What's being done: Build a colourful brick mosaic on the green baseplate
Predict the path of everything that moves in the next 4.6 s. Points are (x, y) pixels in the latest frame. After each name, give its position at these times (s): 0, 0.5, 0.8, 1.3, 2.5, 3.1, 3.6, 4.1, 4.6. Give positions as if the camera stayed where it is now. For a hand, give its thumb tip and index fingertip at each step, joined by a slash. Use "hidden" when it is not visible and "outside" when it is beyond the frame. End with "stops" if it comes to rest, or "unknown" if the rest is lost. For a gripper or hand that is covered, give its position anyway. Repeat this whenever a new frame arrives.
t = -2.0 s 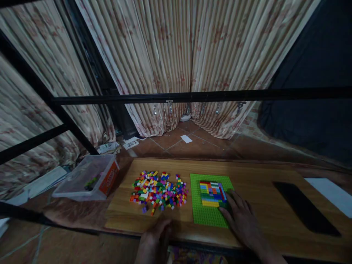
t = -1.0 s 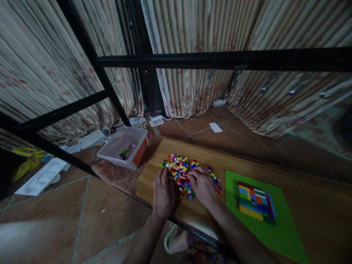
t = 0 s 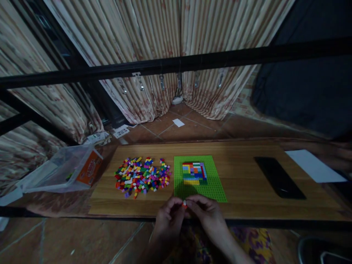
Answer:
small white brick: (185, 202) (194, 202) (197, 198) (180, 186) (182, 184) (177, 183) (180, 184) hidden hidden
small orange brick: (185, 207) hidden hidden hidden hidden hidden (172, 183) (167, 186) (173, 184)
left hand: (186, 207)/(187, 208) (195, 205)/(195, 208) (198, 200)/(198, 203) (180, 189)/(180, 190) (181, 186)/(184, 185) (177, 186)/(179, 186) (173, 184)/(174, 185) (166, 188)/(165, 187) (169, 193)/(170, 193)
right hand: (187, 202)/(185, 204) (196, 203)/(195, 207) (204, 196)/(202, 202) (196, 181)/(195, 180) (186, 177)/(189, 175) (182, 185)/(180, 181) (180, 184)/(179, 185) (171, 183)/(167, 183) (170, 189)/(169, 193)

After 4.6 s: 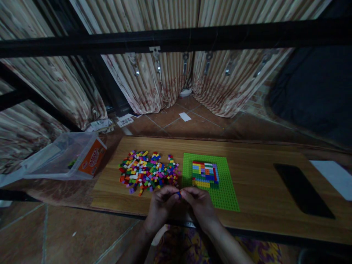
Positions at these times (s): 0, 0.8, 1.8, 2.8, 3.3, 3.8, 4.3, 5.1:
small orange brick: (184, 185) (194, 182) (196, 184) hidden hidden hidden hidden hidden
small red brick: hidden hidden hidden (173, 177) (184, 178) (195, 178) (195, 179) hidden
left hand: (180, 195)/(180, 195) (174, 190)/(177, 187) (173, 177)/(178, 173) (173, 182)/(173, 179) (194, 197)/(195, 192) (196, 193)/(192, 178) (198, 195)/(193, 179) (193, 206)/(191, 186)
right hand: (181, 191)/(179, 195) (199, 181)/(197, 182) (199, 188)/(195, 186) (184, 185)/(178, 181) (199, 197)/(194, 195) (200, 179)/(196, 178) (198, 180)/(196, 179) (204, 188)/(200, 177)

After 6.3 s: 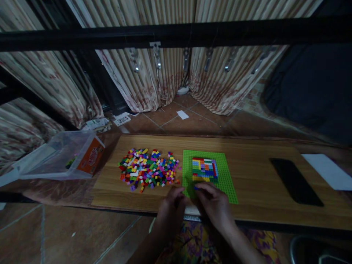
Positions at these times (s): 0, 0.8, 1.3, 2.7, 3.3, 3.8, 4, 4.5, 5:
small blue brick: (196, 188) (195, 175) (194, 175) hidden hidden hidden hidden hidden hidden
small orange brick: hidden hidden hidden (177, 182) (193, 183) (199, 177) (198, 176) stops
left hand: (185, 199)/(187, 190) (194, 191)/(192, 177) (194, 190)/(192, 176) (175, 194)/(175, 182) (180, 191)/(181, 193) stops
right hand: (199, 190)/(194, 187) (200, 177)/(196, 175) (197, 172)/(197, 176) (182, 184)/(178, 182) (196, 186)/(191, 182) (202, 176)/(198, 177) (200, 175)/(197, 175) (203, 175)/(201, 174) (201, 173)/(201, 175)

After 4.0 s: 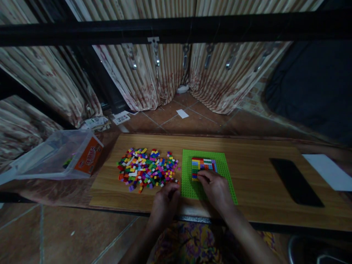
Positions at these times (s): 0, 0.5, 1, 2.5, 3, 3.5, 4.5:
right hand: (200, 175)/(196, 176) (202, 176)/(201, 175) (201, 173)/(200, 175) (196, 185)/(192, 185) (199, 178)/(196, 178) (203, 177)/(200, 175) (199, 175)/(198, 174)

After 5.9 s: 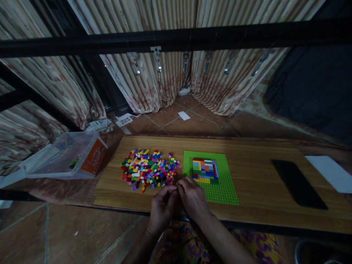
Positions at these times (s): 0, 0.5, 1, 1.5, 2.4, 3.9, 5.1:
left hand: (176, 193)/(178, 190) (176, 194)/(177, 191) (177, 194)/(178, 192) (177, 194)/(178, 193) (177, 193)/(178, 192) (131, 177)/(128, 168) (137, 175)/(132, 169)
right hand: (179, 184)/(178, 189) (205, 178)/(202, 178) (203, 177)/(200, 176) (203, 174)/(202, 174) (203, 173)/(202, 175) (167, 184)/(167, 187) (203, 179)/(201, 178)

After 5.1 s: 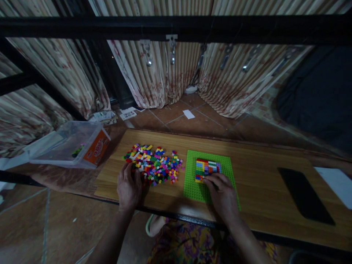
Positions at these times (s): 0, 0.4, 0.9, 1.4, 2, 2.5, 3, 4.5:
left hand: (139, 170)/(134, 163) (139, 171)/(134, 163) (140, 171)/(134, 163) (141, 171)/(134, 163) (141, 171)/(135, 163) (141, 171)/(134, 163) (139, 172)/(134, 163) (163, 183)/(163, 169)
right hand: (206, 180)/(204, 180) (205, 183)/(205, 179) (207, 181)/(206, 181) (208, 180)/(204, 181) (208, 178)/(207, 176) (206, 176)/(207, 174) (206, 177)/(208, 173) (182, 178)/(182, 182)

